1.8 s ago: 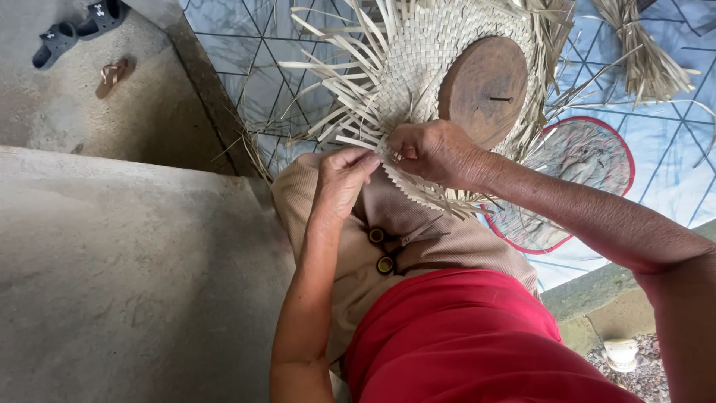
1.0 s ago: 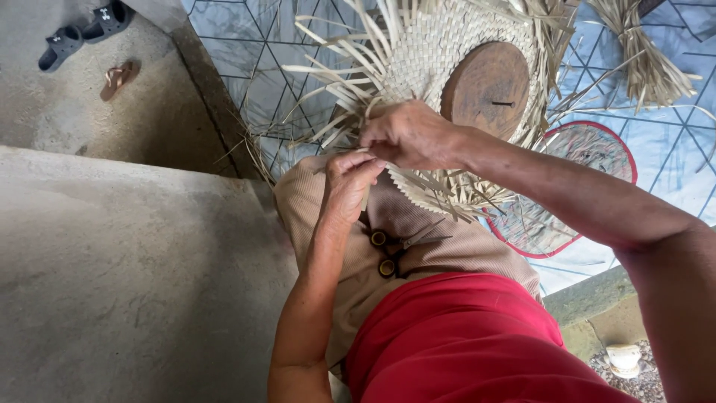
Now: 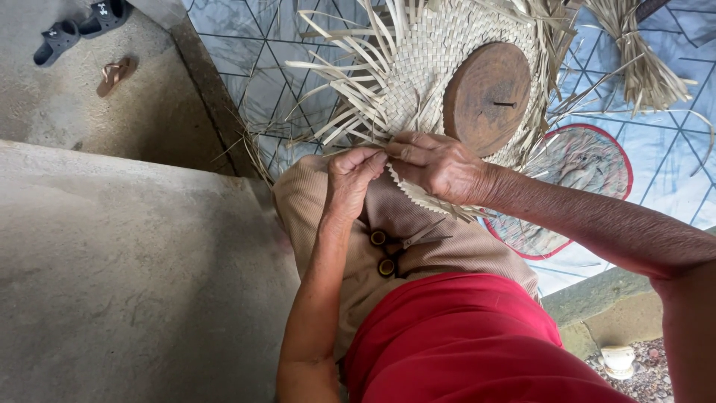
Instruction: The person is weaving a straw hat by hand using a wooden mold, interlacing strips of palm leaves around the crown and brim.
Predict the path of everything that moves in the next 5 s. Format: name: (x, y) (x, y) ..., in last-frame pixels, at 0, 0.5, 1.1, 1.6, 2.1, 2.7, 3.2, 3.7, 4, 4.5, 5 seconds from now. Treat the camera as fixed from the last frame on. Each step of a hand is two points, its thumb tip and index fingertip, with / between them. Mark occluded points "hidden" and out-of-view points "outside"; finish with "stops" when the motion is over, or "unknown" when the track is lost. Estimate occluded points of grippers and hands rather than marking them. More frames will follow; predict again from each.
woven straw hat: (430, 93) (428, 92) (427, 88) (428, 79) (431, 77) (432, 86) (432, 74) (433, 77) (433, 74) (432, 91) (429, 88)
left hand: (386, 154)/(388, 153) (384, 151)/(384, 149) (383, 150)/(386, 149) (385, 152)/(385, 151) (384, 152)/(383, 156) (392, 144)/(391, 144) (386, 147)/(385, 150) (383, 146)/(384, 137) (385, 146)/(384, 152) (392, 138)/(389, 154) (388, 141)/(380, 142)
right hand: (396, 165)/(392, 164) (394, 162)/(402, 155) (382, 152)/(381, 153) (371, 142)/(373, 147) (371, 141)/(371, 149) (386, 151)/(384, 152) (379, 131)/(373, 133) (377, 142)/(370, 139) (363, 126)/(360, 126) (408, 177)/(406, 186) (382, 142)/(372, 131)

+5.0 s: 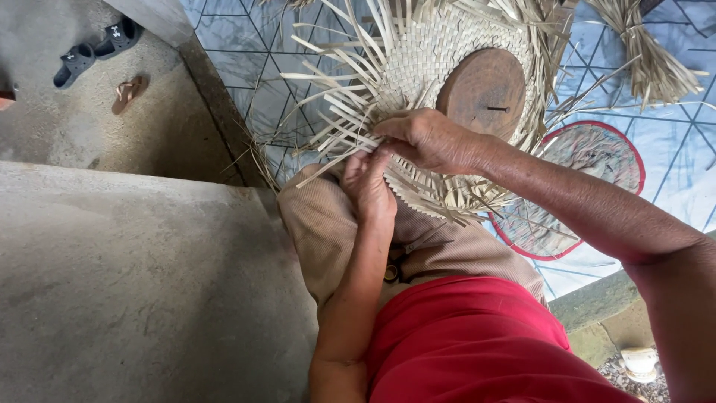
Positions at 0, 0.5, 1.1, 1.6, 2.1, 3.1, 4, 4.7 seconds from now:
left hand: (387, 148)/(379, 149) (385, 150)/(379, 150) (374, 155)/(369, 154) (378, 157)/(377, 153) (381, 154)/(379, 153) (373, 164)/(381, 151) (376, 153)/(377, 155) (384, 162)/(381, 169)
right hand: (380, 148)/(370, 138) (393, 154)/(386, 151) (396, 158)/(396, 161) (373, 143)/(362, 147) (363, 153)/(358, 156) (390, 170)/(388, 169) (380, 165)/(388, 163) (349, 146)/(347, 147)

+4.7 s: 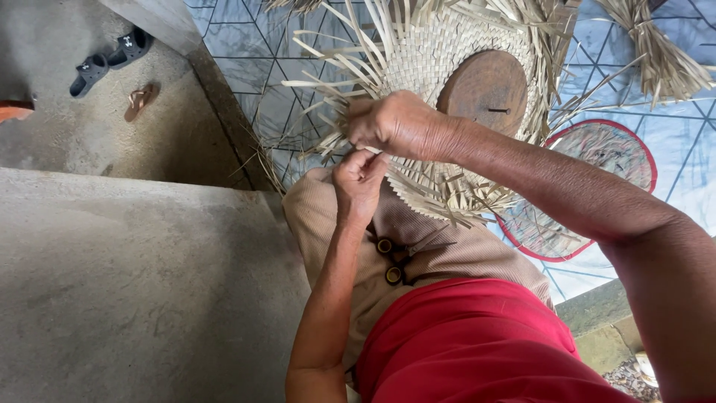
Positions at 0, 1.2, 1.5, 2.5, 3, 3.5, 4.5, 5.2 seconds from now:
woven straw hat: (427, 85) (430, 78) (435, 73) (427, 96) (430, 86) (430, 91) (436, 105) (428, 119)
round wooden mold with nail: (482, 104) (482, 104) (482, 104) (482, 104) (482, 104) (482, 104) (498, 111) (486, 116)
left hand: (389, 159)/(386, 166) (388, 150)/(387, 152) (385, 149)/(383, 153) (390, 140)/(385, 131) (396, 140)/(380, 144) (355, 116)/(369, 142) (410, 164)/(416, 157) (394, 189)/(397, 174)
right hand: (353, 144)/(351, 144) (368, 137)/(373, 141) (371, 129)/(382, 137) (416, 170)/(405, 175) (386, 138)/(373, 136) (427, 169)/(418, 153) (499, 109)/(498, 137) (493, 117)/(490, 129)

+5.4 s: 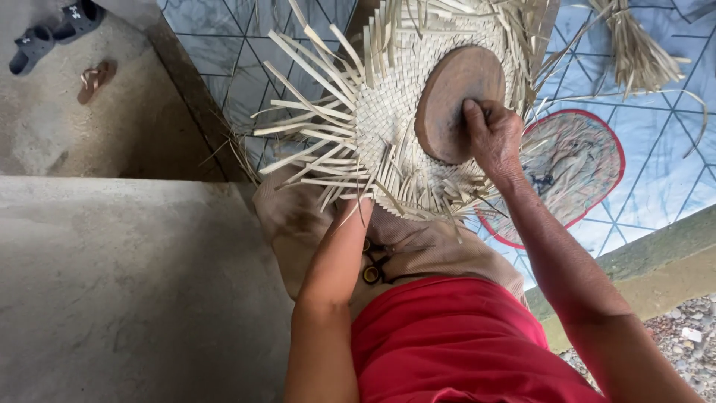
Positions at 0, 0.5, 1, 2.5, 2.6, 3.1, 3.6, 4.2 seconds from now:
woven straw hat: (404, 103) (418, 89) (402, 57) (398, 75) stops
round wooden mold with nail: (460, 104) (451, 79) stops
left hand: (369, 179)/(372, 161) (370, 183)/(364, 165) (358, 193)/(364, 182) (368, 175)/(368, 169) (368, 172)/(367, 165) (366, 172)/(366, 162) (367, 173)/(371, 171) (367, 169)/(363, 168)
right hand: (461, 101)/(462, 120) (373, 162)/(354, 154) (335, 108)/(368, 123) (364, 147)/(393, 145) (363, 171)/(381, 173) (374, 144)/(371, 152) (343, 163)/(337, 162) (349, 171)/(345, 169)

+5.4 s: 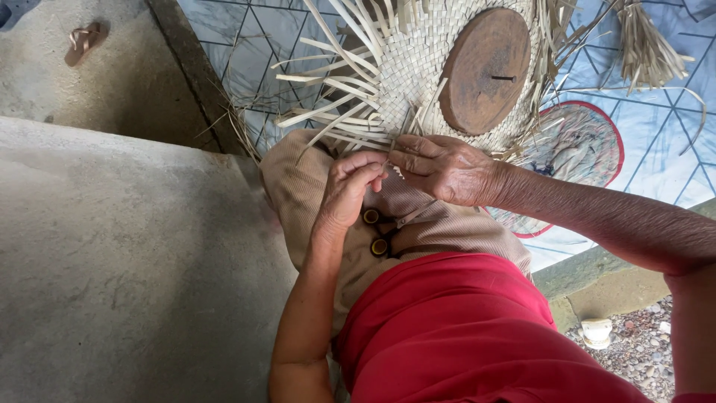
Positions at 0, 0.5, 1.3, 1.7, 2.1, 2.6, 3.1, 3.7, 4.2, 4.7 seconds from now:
left hand: (381, 164)/(388, 159) (393, 164)/(397, 153) (383, 152)/(387, 157) (387, 150)/(391, 156) (386, 150)/(389, 156) (388, 151)/(391, 150) (390, 153)/(387, 154) (392, 154)/(392, 163) (392, 145)/(390, 154) (398, 150)/(393, 153)
right hand: (402, 173)/(405, 170) (401, 171)/(405, 172) (401, 156)/(400, 152) (395, 159)/(393, 157) (400, 161)/(396, 161) (398, 157)/(395, 154) (369, 141)/(370, 148) (377, 143)/(381, 150) (401, 145)/(381, 153) (370, 142)/(369, 139)

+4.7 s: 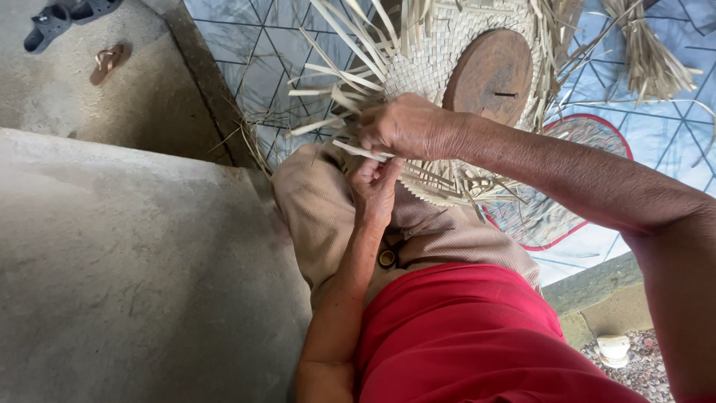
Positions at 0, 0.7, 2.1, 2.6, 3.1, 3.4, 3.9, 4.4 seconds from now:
left hand: (400, 158)/(396, 160) (395, 158)/(396, 162) (400, 156)/(386, 163) (386, 149)/(381, 148) (370, 171)/(375, 181) (386, 162)/(378, 159) (391, 168)/(387, 160) (390, 168)/(383, 160)
right hand: (374, 150)/(373, 148) (388, 154)/(391, 163) (394, 153)/(379, 152) (386, 192)/(375, 191) (360, 238)/(346, 237) (402, 163)/(411, 160) (397, 153)/(391, 157) (370, 156)/(367, 156)

